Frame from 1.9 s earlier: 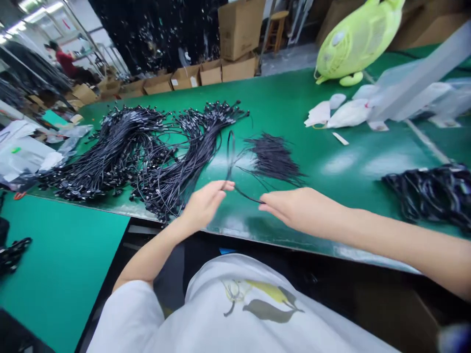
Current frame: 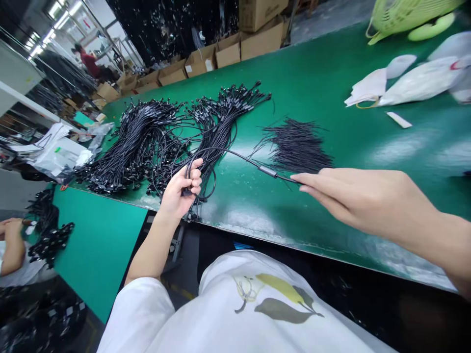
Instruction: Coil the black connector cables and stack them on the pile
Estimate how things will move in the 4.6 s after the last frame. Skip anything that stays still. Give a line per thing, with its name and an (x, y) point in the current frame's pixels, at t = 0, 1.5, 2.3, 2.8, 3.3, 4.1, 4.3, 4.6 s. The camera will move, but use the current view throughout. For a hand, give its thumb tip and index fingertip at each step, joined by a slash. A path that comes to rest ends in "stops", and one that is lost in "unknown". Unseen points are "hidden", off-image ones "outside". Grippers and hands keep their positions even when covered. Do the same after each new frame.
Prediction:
black connector cable: (212, 162) (253, 194) (256, 198) (267, 207) (274, 205) (253, 183) (247, 177) (245, 180)
left hand: (194, 179)/(198, 162) (248, 197)/(252, 209) (250, 200)/(255, 211) (269, 214)/(272, 223) (272, 210)/(270, 220) (259, 185)/(260, 192) (249, 178)/(251, 184) (247, 179)/(250, 184)
right hand: (306, 189)/(291, 182) (267, 183)/(263, 202) (271, 180)/(257, 186) (269, 172)/(260, 183) (281, 185)/(272, 194) (274, 191)/(267, 186) (252, 210)/(252, 195) (259, 195)/(254, 191)

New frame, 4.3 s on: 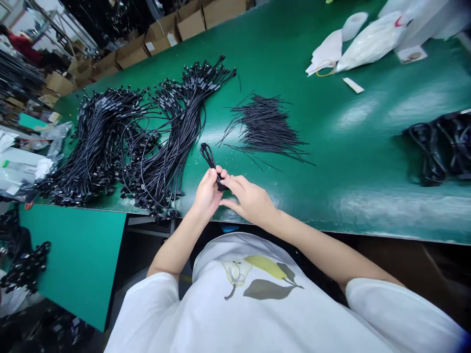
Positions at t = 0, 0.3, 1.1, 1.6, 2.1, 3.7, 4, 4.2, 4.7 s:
black connector cable: (213, 167) (213, 170) (236, 201) (235, 187) (248, 185) (222, 186) (229, 180) (229, 186) (233, 175)
black twist tie: hidden hidden hidden (301, 156) (252, 188) (223, 184) (229, 184) (229, 190) hidden
left hand: (216, 168)/(219, 174) (214, 169)/(218, 174) (235, 203)/(237, 208) (233, 190)/(234, 199) (247, 184)/(251, 184) unknown
right hand: (222, 199)/(221, 184) (227, 183)/(223, 180) (242, 204)/(245, 203) (302, 163)/(302, 162) (262, 189)/(257, 188) (228, 185)/(232, 191) (233, 184)/(238, 194) (230, 188)/(239, 196) (246, 173)/(239, 157)

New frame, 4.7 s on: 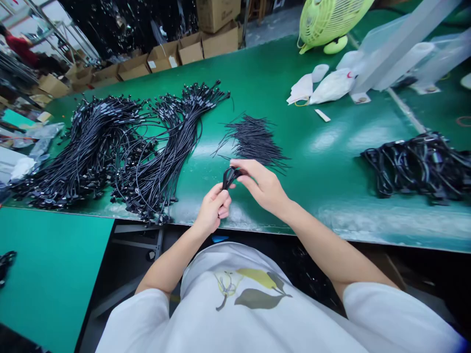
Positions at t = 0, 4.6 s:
left hand: (228, 189)/(231, 186) (166, 188)/(179, 188)
right hand: (241, 179)/(234, 164) (250, 160)/(249, 161)

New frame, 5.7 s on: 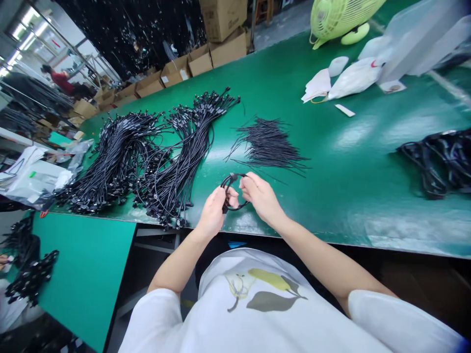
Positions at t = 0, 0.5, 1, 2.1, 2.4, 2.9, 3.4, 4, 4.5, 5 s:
black connector cable: (233, 189) (232, 195) (234, 200) (240, 209) (219, 194) (221, 193) (237, 205) (238, 213) (244, 211) (247, 228)
left hand: (224, 188)/(235, 198) (227, 194)/(230, 206) (247, 210)/(247, 204) (235, 200)/(246, 212) (213, 188)/(223, 194) (224, 194)/(229, 199) (236, 210)/(246, 215) (242, 210)/(240, 217) (243, 214)/(244, 218) (252, 220)/(250, 233)
right hand: (242, 176)/(242, 188) (237, 183)/(239, 195) (225, 196)/(223, 200) (233, 195)/(227, 201) (222, 218)/(221, 188) (226, 209)/(221, 189) (239, 191)/(234, 191) (242, 211)/(243, 210) (248, 213)/(251, 215) (254, 220)/(259, 224)

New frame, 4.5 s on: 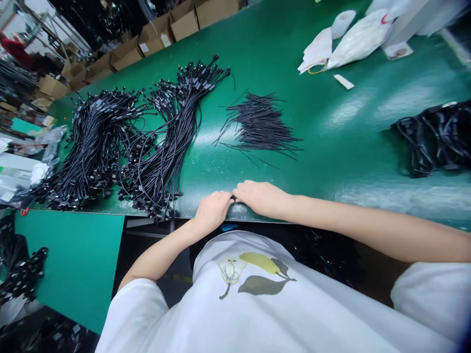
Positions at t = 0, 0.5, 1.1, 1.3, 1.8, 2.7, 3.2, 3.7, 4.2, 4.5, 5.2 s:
black connector cable: (233, 198) (236, 216) (241, 205) (242, 200) (229, 176) (233, 188) (225, 183) (217, 193) (225, 190) (238, 191) (225, 185)
black twist tie: hidden hidden hidden hidden (289, 147) hidden hidden (218, 192) (225, 191) hidden hidden
left hand: (233, 202)/(234, 205) (241, 209)/(240, 221) (241, 205)/(239, 215) (241, 200)/(239, 211) (230, 176)/(233, 186) (232, 187)/(238, 179) (224, 184)/(230, 173) (209, 175)/(230, 191) (227, 190)/(229, 193) (233, 200)/(238, 194) (231, 187)/(233, 190)
right hand: (238, 200)/(241, 201) (243, 208)/(249, 211) (246, 206)/(248, 208) (246, 200)/(250, 200) (292, 151)/(293, 153) (233, 196)/(229, 192) (226, 187)/(232, 190) (224, 192)/(231, 199) (226, 191)/(234, 201) (227, 197)/(240, 206) (220, 183)/(224, 180)

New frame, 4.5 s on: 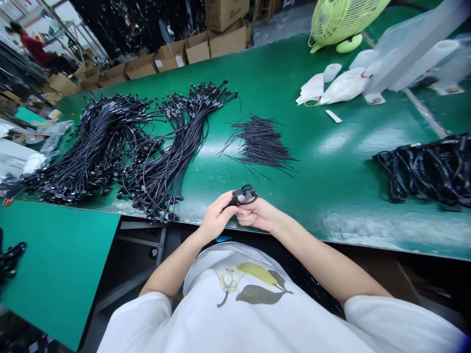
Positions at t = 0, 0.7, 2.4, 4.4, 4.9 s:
black connector cable: (241, 197) (230, 190) (262, 185) hidden hidden
black connector cable: hidden hidden hidden (166, 108) (193, 125)
left hand: (237, 205)/(241, 201) (236, 193)/(236, 196) (255, 191)/(248, 206) (113, 201)/(120, 208) (136, 182)/(139, 185)
right hand: (231, 202)/(242, 212) (226, 188)/(229, 186) (258, 186)/(258, 177) (222, 15)/(235, 68) unknown

